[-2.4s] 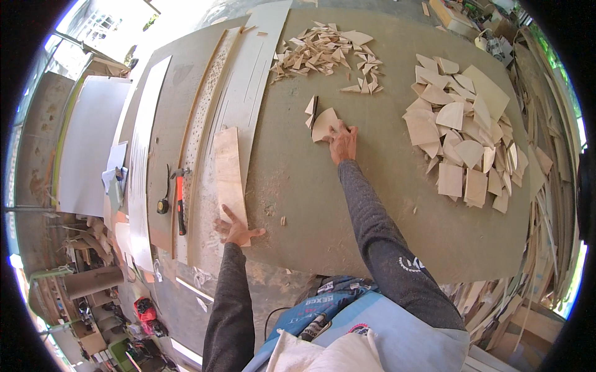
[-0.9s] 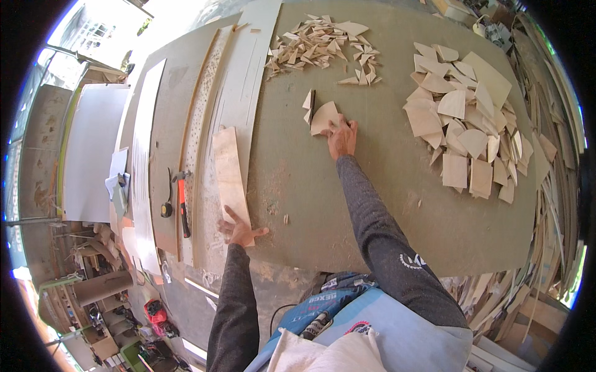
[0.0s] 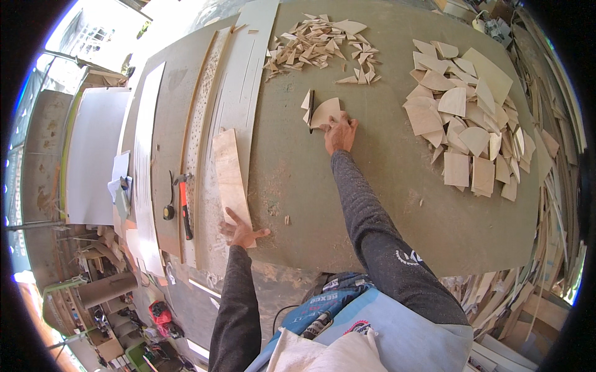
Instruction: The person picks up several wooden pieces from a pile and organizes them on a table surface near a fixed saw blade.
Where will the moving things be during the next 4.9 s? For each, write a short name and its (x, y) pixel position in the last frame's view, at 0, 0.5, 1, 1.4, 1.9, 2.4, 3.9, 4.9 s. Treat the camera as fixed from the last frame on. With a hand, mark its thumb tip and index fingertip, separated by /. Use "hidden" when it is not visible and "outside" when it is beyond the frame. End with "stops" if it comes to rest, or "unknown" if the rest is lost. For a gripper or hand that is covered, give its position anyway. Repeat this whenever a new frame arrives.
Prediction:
quarter-circle wooden piece: (326, 113) (327, 112) (325, 117) (325, 115) (326, 113) (350, 106) (391, 172) (390, 171)
long plywood strip: (231, 185) (231, 185) (231, 185) (231, 185) (231, 185) (231, 185) (286, 186) (291, 180)
right hand: (325, 125)/(331, 119) (325, 124)/(329, 119) (328, 130)/(330, 123) (325, 127)/(329, 122) (327, 124)/(331, 121) (349, 119)/(353, 115) (380, 188)/(401, 170) (378, 189)/(400, 171)

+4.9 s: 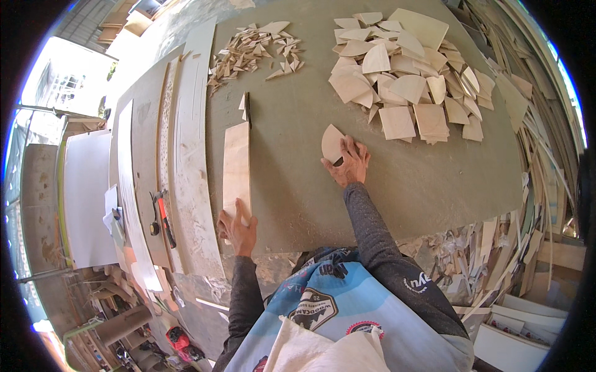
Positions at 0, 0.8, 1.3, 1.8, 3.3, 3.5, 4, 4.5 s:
quarter-circle wooden piece: (332, 144) (333, 142) (333, 147) (377, 157) hidden hidden hidden hidden
long plywood strip: (237, 172) (223, 87) (198, 179) (207, 224) (215, 223) stops
square wooden piece: (430, 121) (430, 121) (430, 121) (430, 121) (431, 121) (429, 124) (358, 160) (376, 174)
left hand: (254, 222)/(238, 201) (226, 121)/(213, 106) (218, 212)/(199, 204) (241, 243)/(218, 243) (266, 229)/(235, 232) (263, 233)/(253, 241) (265, 232)/(246, 234) (262, 231)/(236, 234)
right hand: (325, 163)/(344, 141) (325, 161)/(344, 141) (328, 165)/(344, 143) (385, 177)/(383, 144) (430, 140)/(432, 109) (422, 145)/(441, 124) (360, 173)/(372, 145) outside

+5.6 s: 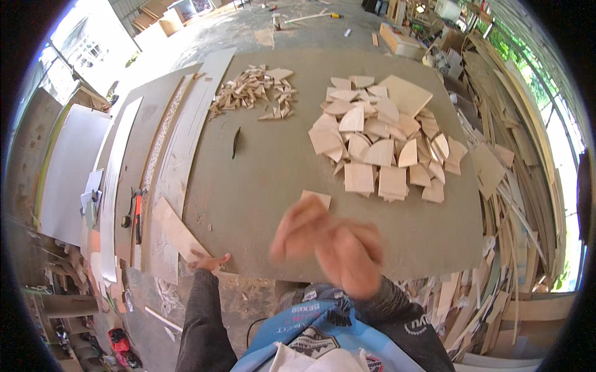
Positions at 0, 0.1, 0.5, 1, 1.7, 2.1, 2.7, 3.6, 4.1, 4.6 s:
square wooden piece: (316, 200) (316, 200) (314, 206) (288, 193) (257, 195) (251, 174) (246, 166) stops
right hand: (338, 239)/(296, 245) (310, 202)/(299, 202) (322, 227)/(321, 203) (287, 214)/(300, 192) (271, 208)/(265, 189) (257, 190)/(259, 169) (251, 180)/(254, 162) stops

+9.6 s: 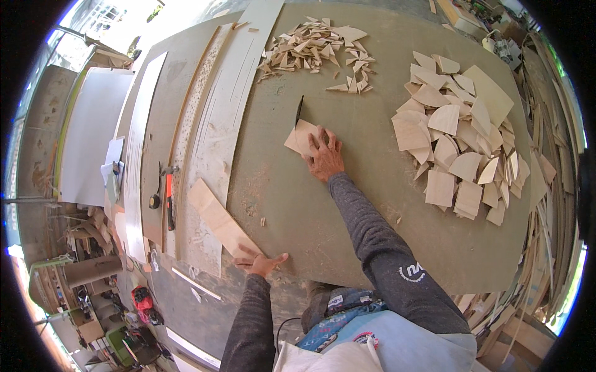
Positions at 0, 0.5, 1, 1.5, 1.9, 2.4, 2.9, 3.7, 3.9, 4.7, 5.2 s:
square wooden piece: (303, 139) (303, 134) (305, 127) (306, 123) (308, 121) (306, 139) (305, 140) (305, 137) stops
right hand: (306, 156)/(312, 136) (306, 152)/(312, 132) (307, 144)/(313, 125) (309, 141)/(314, 121) (312, 139)/(317, 119) (307, 158)/(312, 138) (306, 160)/(311, 140) (306, 156)/(311, 136) (306, 155)/(312, 136) (307, 154)/(309, 137) (312, 152)/(310, 137)

